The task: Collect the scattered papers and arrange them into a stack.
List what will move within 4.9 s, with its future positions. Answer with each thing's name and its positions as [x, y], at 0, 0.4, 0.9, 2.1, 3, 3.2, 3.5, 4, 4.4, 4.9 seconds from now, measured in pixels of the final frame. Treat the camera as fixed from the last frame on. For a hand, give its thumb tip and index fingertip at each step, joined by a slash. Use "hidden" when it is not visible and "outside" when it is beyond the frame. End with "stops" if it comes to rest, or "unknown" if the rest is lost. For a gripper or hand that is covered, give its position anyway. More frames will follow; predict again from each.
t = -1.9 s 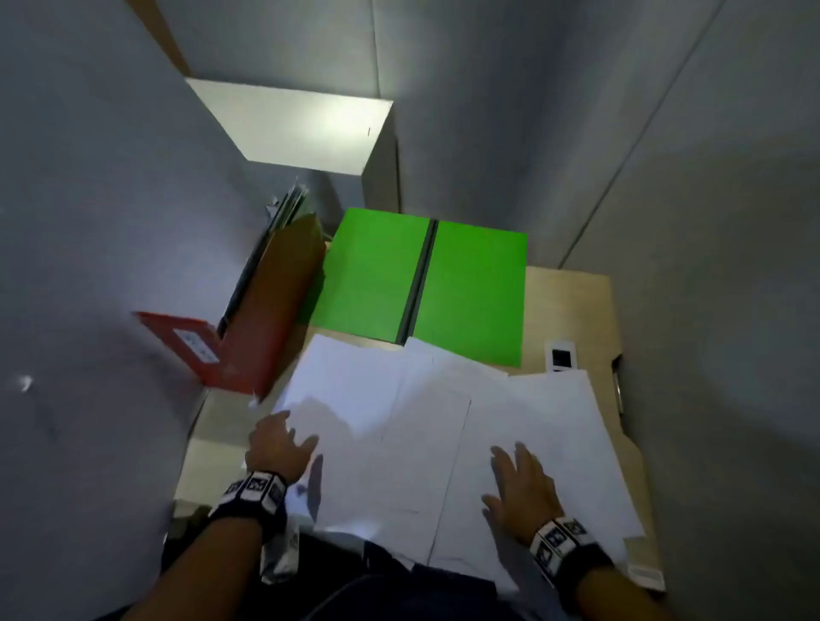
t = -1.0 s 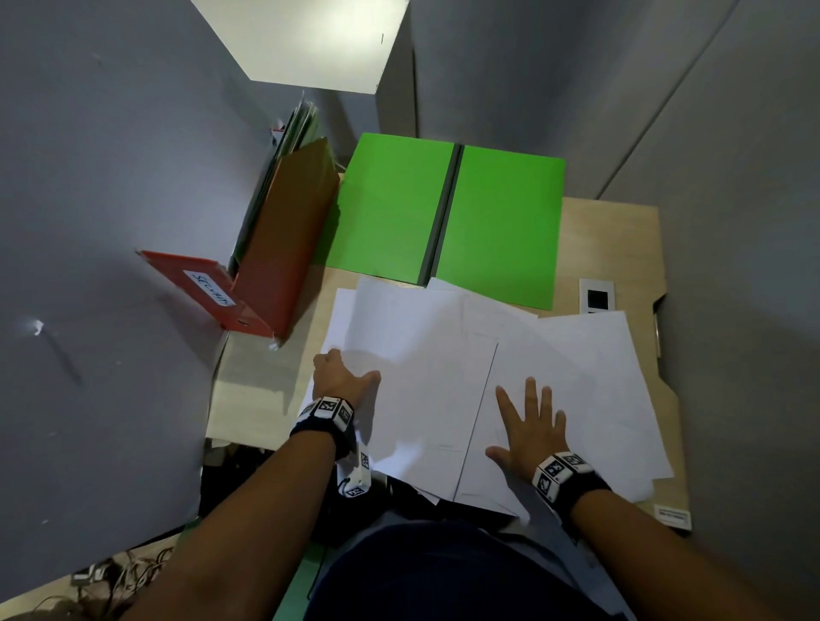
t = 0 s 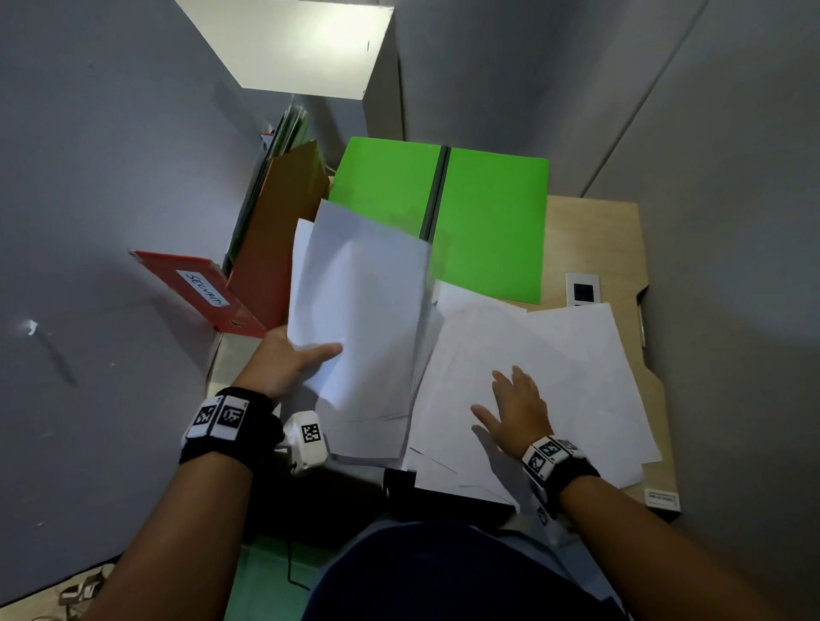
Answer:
stack of white papers: [359, 327] [415, 311] [427, 328] [445, 321] [502, 333] [519, 380] [501, 394] [481, 390] [473, 384] [456, 376]
left hand: [339, 349]/[333, 338] [370, 348]/[368, 317] [384, 365]/[385, 344] [408, 337]/[396, 300] [389, 350]/[377, 324] [345, 376]/[306, 360] [372, 379]/[345, 383] [390, 375]/[372, 370] [372, 373]/[360, 370] [327, 328]/[319, 330]
right hand: [475, 414]/[496, 375] [469, 355]/[451, 359] [464, 353]/[466, 332] [495, 352]/[505, 339] [531, 355]/[534, 355] [558, 399]/[574, 391] [559, 427]/[575, 425] [556, 427]/[572, 426] [557, 428]/[573, 425] [553, 422]/[567, 418]

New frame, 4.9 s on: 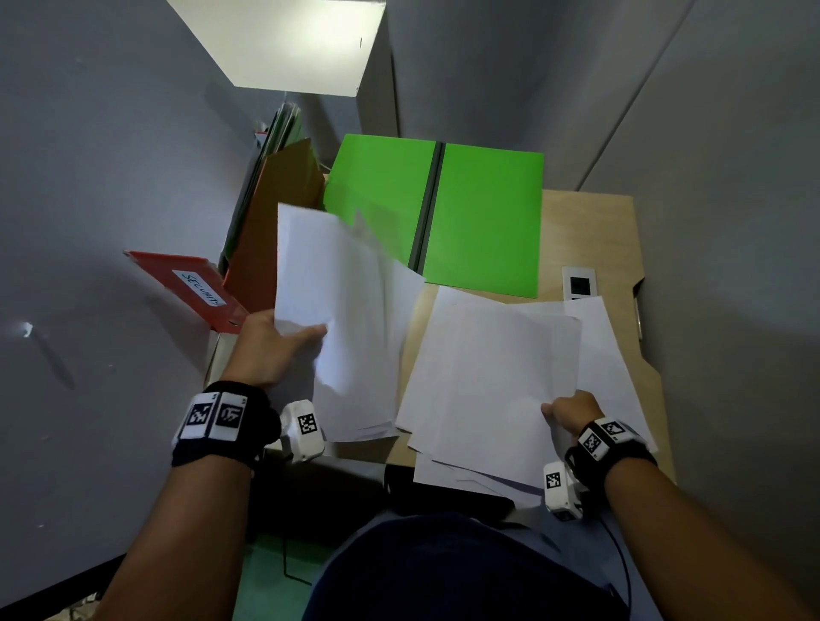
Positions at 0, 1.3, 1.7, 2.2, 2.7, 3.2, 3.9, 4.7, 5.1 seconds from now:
stack of white papers: [455, 371] [460, 387] [462, 348] [469, 306] [467, 334] [473, 322] [466, 324] [400, 391] [436, 388]
left hand: [325, 325]/[317, 327] [402, 390]/[380, 371] [410, 374]/[394, 352] [424, 338]/[400, 301] [394, 340]/[387, 312] [415, 307]/[405, 292] [416, 314]/[409, 297] [355, 389]/[347, 388] [358, 392]/[351, 389]
right hand: [552, 415]/[566, 411] [477, 380]/[502, 396] [497, 370]/[503, 362] [500, 352]/[513, 334] [519, 361]/[527, 336] [511, 353]/[528, 329] [509, 357]/[514, 361] [571, 403]/[628, 396] [558, 400]/[590, 409]

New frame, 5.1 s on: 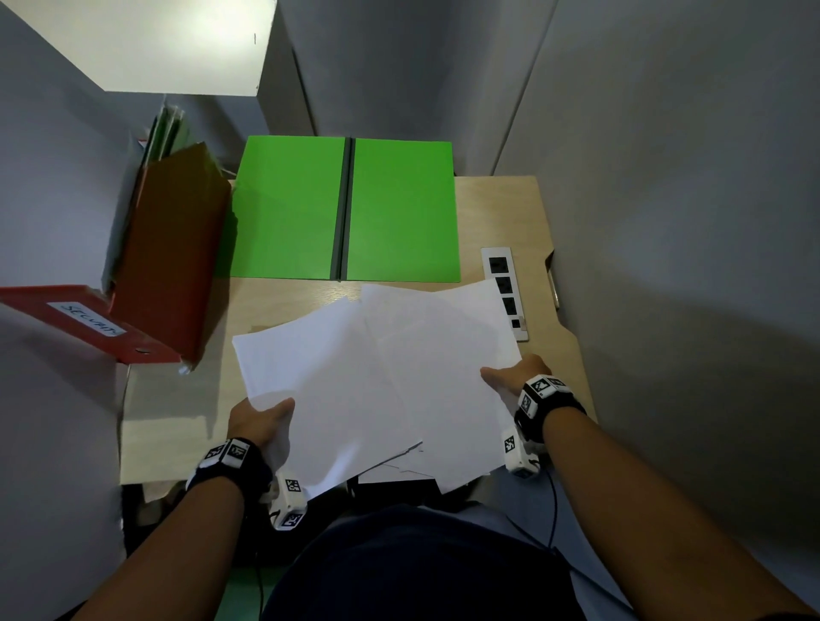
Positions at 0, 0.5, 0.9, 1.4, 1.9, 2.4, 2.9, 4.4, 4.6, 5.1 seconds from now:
stack of white papers: [372, 384] [382, 388] [385, 384] [336, 397] [394, 357] [372, 385] [362, 362] [344, 329] [324, 339] [310, 403]
left hand: [292, 402]/[285, 401] [290, 402]/[282, 399] [290, 403]/[279, 399] [290, 401]/[276, 398] [303, 393]/[298, 391] [327, 378]/[318, 377] [335, 371]/[330, 359] [310, 363]/[300, 341] [290, 356]/[281, 341] [274, 406]/[261, 409]
right hand: [487, 376]/[518, 379] [503, 384]/[518, 378] [538, 357]/[544, 344] [592, 298]/[602, 289] [465, 349]/[470, 333] [409, 367]/[436, 357] [398, 355]/[418, 360] [397, 358]/[403, 341] [396, 350]/[405, 330] [466, 369]/[513, 369]

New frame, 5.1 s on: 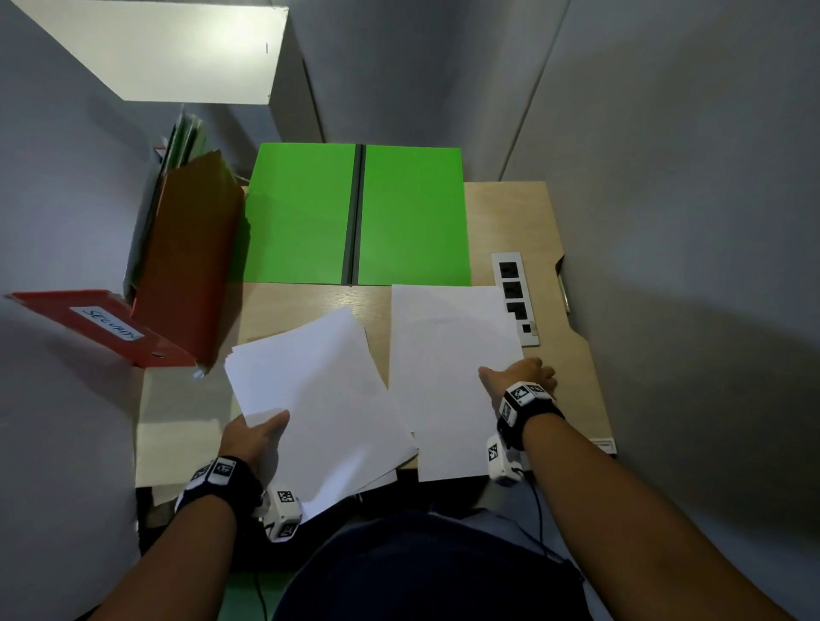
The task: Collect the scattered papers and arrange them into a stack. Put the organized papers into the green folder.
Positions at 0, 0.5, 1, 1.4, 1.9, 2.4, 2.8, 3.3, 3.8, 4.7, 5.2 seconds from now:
stack of white papers: [323, 407] [330, 408] [330, 406] [392, 372] [379, 383] [391, 300] [398, 289] [397, 327] [404, 325] [419, 319] [405, 317]
left hand: [288, 410]/[274, 413] [291, 415]/[281, 413] [295, 411]/[285, 413] [314, 392]/[316, 394] [347, 390]/[344, 379] [349, 333]/[346, 312] [351, 328]/[340, 300] [363, 333]/[338, 315] [341, 268]/[322, 272] [425, 292]/[374, 237] [475, 324]/[459, 253]
right hand: [478, 374]/[525, 374] [460, 382]/[484, 383] [517, 338]/[520, 327] [453, 353]/[454, 337] [418, 378]/[433, 372] [430, 335]/[433, 320] [446, 324]/[454, 303] [438, 341]/[449, 318] [442, 348]/[450, 316] [443, 340]/[446, 316] [434, 327]/[445, 319]

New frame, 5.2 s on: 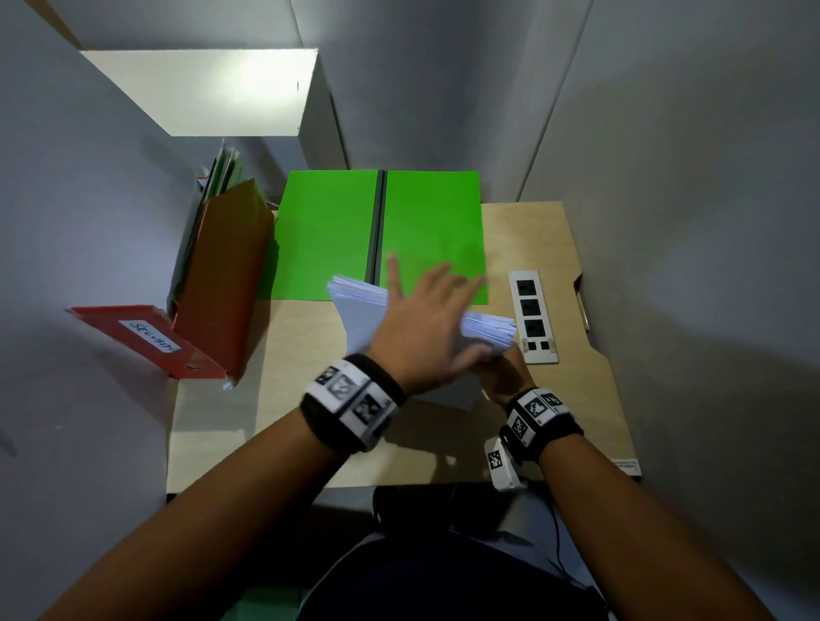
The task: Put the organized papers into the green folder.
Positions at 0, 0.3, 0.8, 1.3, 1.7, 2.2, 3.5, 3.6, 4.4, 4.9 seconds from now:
stack of white papers: [423, 333] [426, 311] [427, 333] [423, 328] [415, 332] [421, 309] [417, 343] [421, 337] [436, 287] [430, 344]
left hand: [489, 339]/[474, 271] [375, 291]/[343, 259] [385, 350]/[366, 324] [380, 341]/[345, 317] [375, 315]/[365, 312] [339, 316]/[339, 298] [344, 324]/[307, 315] [391, 338]/[338, 281] [374, 316]/[370, 296] [379, 366]/[364, 344]
right hand: [451, 342]/[462, 335] [467, 339]/[477, 313] [460, 364]/[474, 331] [468, 350]/[473, 347] [466, 341]/[465, 332] [481, 327]/[495, 307] [483, 358]/[492, 348] [480, 335]/[486, 341] [481, 312]/[488, 294] [461, 360]/[475, 352]

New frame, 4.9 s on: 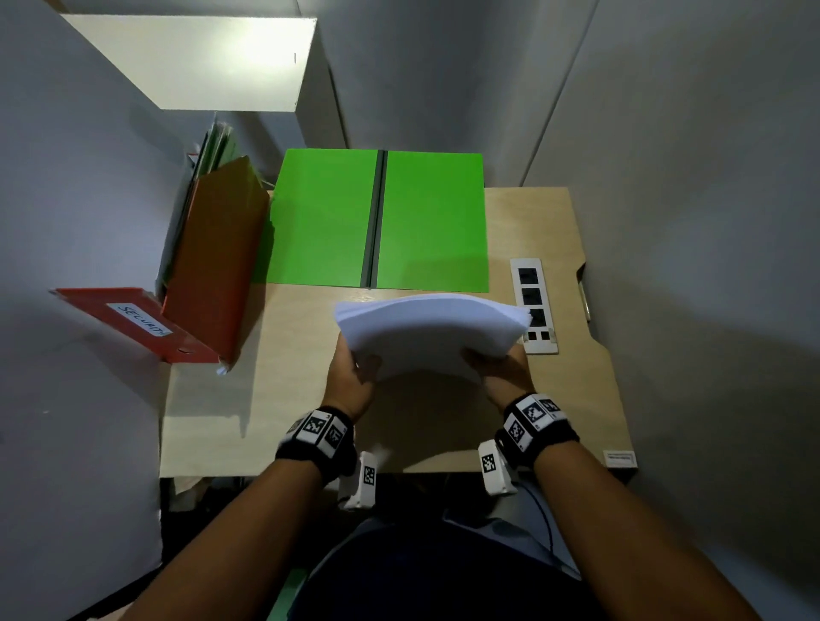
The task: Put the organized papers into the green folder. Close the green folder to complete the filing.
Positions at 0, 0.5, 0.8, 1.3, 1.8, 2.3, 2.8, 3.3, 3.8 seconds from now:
stack of white papers: [429, 333] [441, 319] [456, 287] [453, 290] [451, 320] [452, 320] [451, 324] hidden hidden
green folder: [375, 218] [375, 218] [379, 187] [382, 236] [390, 296] [390, 312] [390, 293] [447, 324] [430, 294]
left hand: [377, 355]/[361, 332] [378, 288]/[381, 296] [381, 277]/[377, 251] [395, 358]/[391, 314] [386, 401]/[390, 385] [291, 332]/[259, 326] [326, 267]/[330, 278] [425, 390]/[415, 339] [411, 364]/[402, 314]
right hand: [461, 350]/[474, 341] [476, 322]/[502, 315] [492, 296]/[509, 295] [486, 297]/[506, 300] [486, 323]/[496, 319] [493, 314]/[515, 311] [501, 306]/[505, 318] [481, 340]/[500, 309] [446, 350]/[460, 298]

